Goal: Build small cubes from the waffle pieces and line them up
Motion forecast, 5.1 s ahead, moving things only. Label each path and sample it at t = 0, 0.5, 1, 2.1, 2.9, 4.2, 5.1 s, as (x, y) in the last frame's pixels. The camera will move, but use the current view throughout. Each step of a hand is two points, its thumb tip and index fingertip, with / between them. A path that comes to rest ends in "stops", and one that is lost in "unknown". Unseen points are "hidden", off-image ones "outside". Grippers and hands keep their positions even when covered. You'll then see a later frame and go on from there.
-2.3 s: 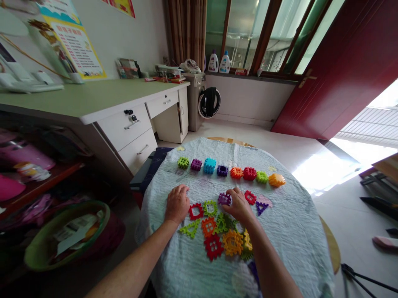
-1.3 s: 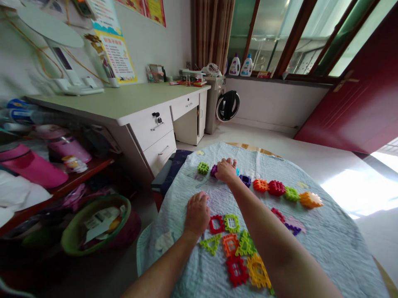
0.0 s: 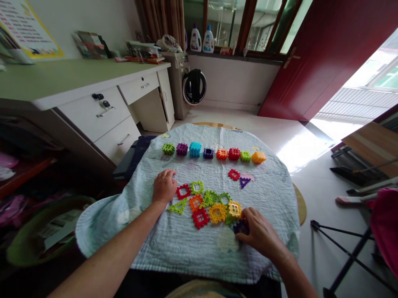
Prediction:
dark violet square waffle piece: (241, 228) (243, 191) (232, 190) (208, 150) stops
violet triangle waffle piece: (244, 182) (244, 182) (244, 182) hidden (244, 182) (243, 187) (209, 150)
right hand: (242, 233)/(242, 224) (240, 191)/(240, 189) (236, 191)/(240, 189) (211, 155)/(206, 147) (250, 180)/(250, 177) (247, 191)/(244, 187) (211, 153)/(211, 152)

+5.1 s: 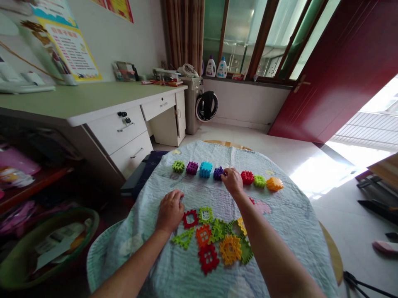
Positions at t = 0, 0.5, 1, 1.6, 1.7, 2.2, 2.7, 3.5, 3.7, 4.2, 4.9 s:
yellow window waffle piece: (242, 226) (242, 226) (242, 226) (242, 226) (242, 226) (242, 226) (242, 226) (242, 226) (245, 214) (261, 211) (265, 218)
yellow frame waffle piece: (270, 250) (270, 250) (270, 250) (270, 250) (270, 250) (270, 250) (271, 250) (253, 231) stops
yellow round-hole waffle piece: (230, 249) (230, 249) (230, 249) (230, 249) (230, 249) (232, 242) (232, 241) (220, 229) stops
red frame waffle piece: (190, 219) (190, 219) (190, 219) (190, 219) (191, 216) (200, 202) (210, 213) (209, 208) (205, 208) stops
red window waffle piece: (208, 258) (208, 258) (208, 258) (208, 258) (208, 258) (216, 231) (217, 229) (212, 218) (207, 216) stops
orange window waffle piece: (204, 236) (204, 236) (204, 236) (204, 236) (204, 236) (209, 215) (200, 207) stops
lime triangle waffle piece: (184, 239) (184, 239) (184, 239) (187, 236) (189, 238) (204, 231) (206, 242) stops
lime frame waffle piece: (205, 215) (205, 215) (205, 215) (205, 215) (205, 215) (210, 199) (210, 195) stops
lime lattice waffle piece: (219, 230) (219, 230) (219, 230) (219, 230) (219, 230) (224, 216) (223, 211) stops
green solid waffle piece: (246, 251) (246, 251) (246, 251) (246, 251) (246, 251) (246, 251) (246, 239) (239, 245) stops
left hand: (179, 203)/(184, 196) (179, 202)/(184, 196) (179, 203)/(184, 196) (192, 251)/(192, 206) (193, 274)/(195, 214) (215, 239)/(210, 208) (280, 296)/(280, 273) (212, 220)/(217, 217) (192, 200)/(193, 196) stops
right hand: (223, 175)/(223, 174) (250, 184)/(250, 183) (250, 203)/(252, 199) (253, 203)/(253, 200) (254, 203)/(252, 200) (255, 203)/(253, 201) (261, 203)/(257, 199) (256, 212)/(249, 205) (249, 220)/(238, 208) (264, 207)/(258, 208) (254, 236)/(247, 227)

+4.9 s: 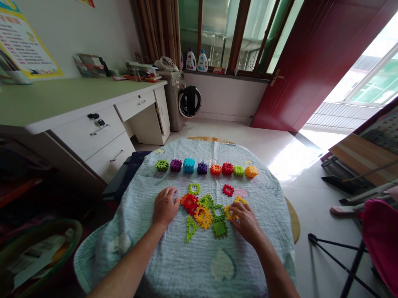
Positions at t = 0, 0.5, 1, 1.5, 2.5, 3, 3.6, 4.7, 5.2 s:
yellow window waffle piece: (240, 201) (240, 201) (240, 201) (242, 204) (241, 204) (240, 203) (240, 202) (253, 169) (252, 170)
yellow frame waffle piece: (231, 213) (237, 216) (239, 213) (242, 201) (240, 201) (240, 200) (240, 200) (253, 168) (252, 168)
right hand: (232, 218)/(226, 211) (240, 211)/(239, 209) (239, 217)/(239, 207) (241, 205)/(242, 196) (200, 222)/(199, 214) (227, 204)/(227, 197) (239, 206)/(242, 199) (255, 173)/(252, 164) (255, 172)/(255, 161)

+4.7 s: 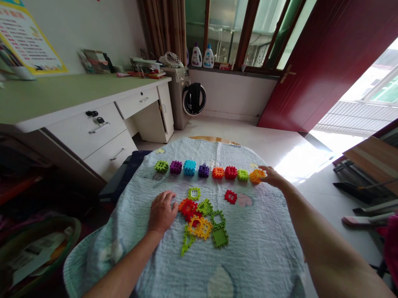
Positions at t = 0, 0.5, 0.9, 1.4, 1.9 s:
right hand: (261, 179)/(258, 169) (262, 178)/(261, 166) (252, 201)/(249, 193) (239, 213)/(234, 209) (231, 230)/(215, 216)

